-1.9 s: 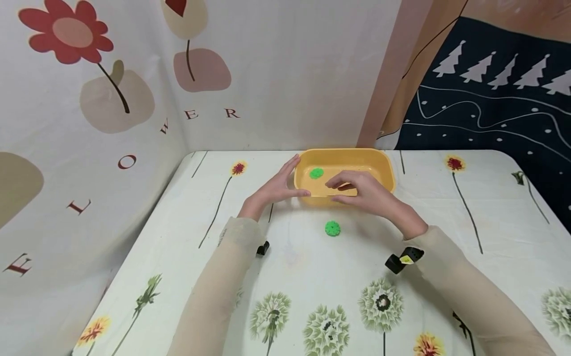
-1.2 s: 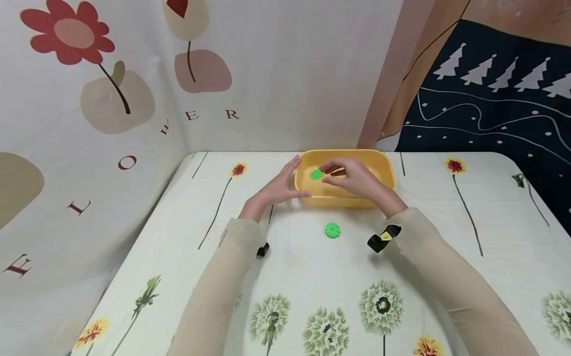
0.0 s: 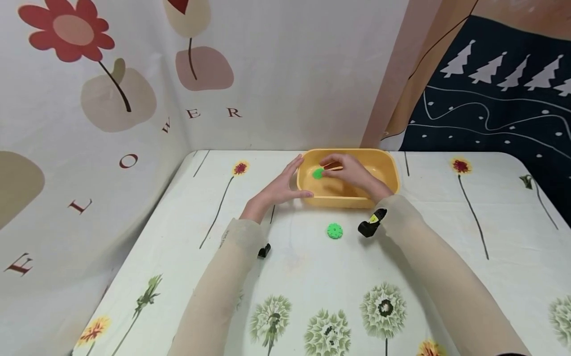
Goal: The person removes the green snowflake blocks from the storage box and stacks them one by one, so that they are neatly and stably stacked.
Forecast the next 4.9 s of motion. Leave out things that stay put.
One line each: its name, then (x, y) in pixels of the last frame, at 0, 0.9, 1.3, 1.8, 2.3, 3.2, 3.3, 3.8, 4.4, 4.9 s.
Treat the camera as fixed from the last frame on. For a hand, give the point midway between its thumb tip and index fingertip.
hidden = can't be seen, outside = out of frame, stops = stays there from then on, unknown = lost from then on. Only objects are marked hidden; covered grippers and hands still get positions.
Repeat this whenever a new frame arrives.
green snowflake block: (319, 173) (321, 180) (322, 186) (322, 186) (322, 187) (323, 186) (322, 186) (321, 183) (320, 178) (323, 189)
right hand: (313, 169) (313, 181) (314, 184) (315, 187) (314, 187) (314, 188) (314, 188) (313, 185) (312, 178) (316, 190)

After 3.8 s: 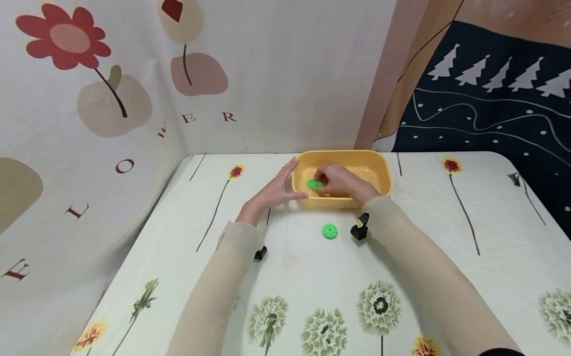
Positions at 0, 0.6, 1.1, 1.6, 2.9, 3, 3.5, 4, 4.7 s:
green snowflake block: (316, 184) (314, 179) (317, 189) (321, 207) (330, 230) stops
right hand: (308, 186) (306, 180) (310, 191) (315, 210) (321, 232) (321, 232) (321, 232) (321, 229) (321, 227)

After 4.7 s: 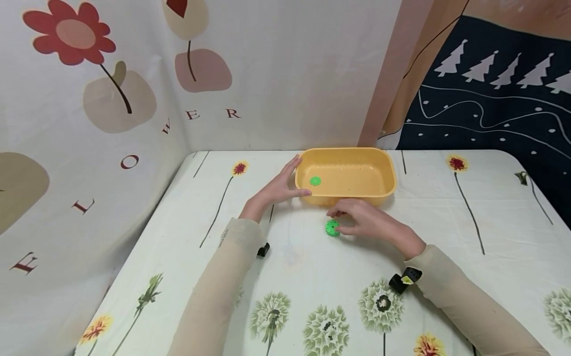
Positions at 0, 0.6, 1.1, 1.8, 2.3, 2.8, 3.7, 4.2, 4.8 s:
right hand: (324, 224) (322, 224) (319, 222) (314, 195) (308, 179) (305, 174) (306, 184) (305, 183) (306, 172)

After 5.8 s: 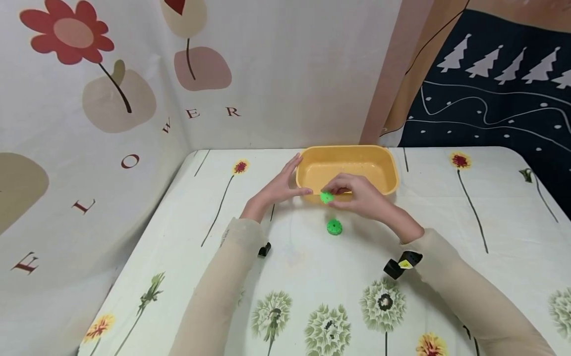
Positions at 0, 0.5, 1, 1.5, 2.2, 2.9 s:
green snowflake block: (327, 197) (331, 218) (333, 225) stops
right hand: (318, 199) (321, 220) (323, 226) (323, 227) (324, 230) (326, 223)

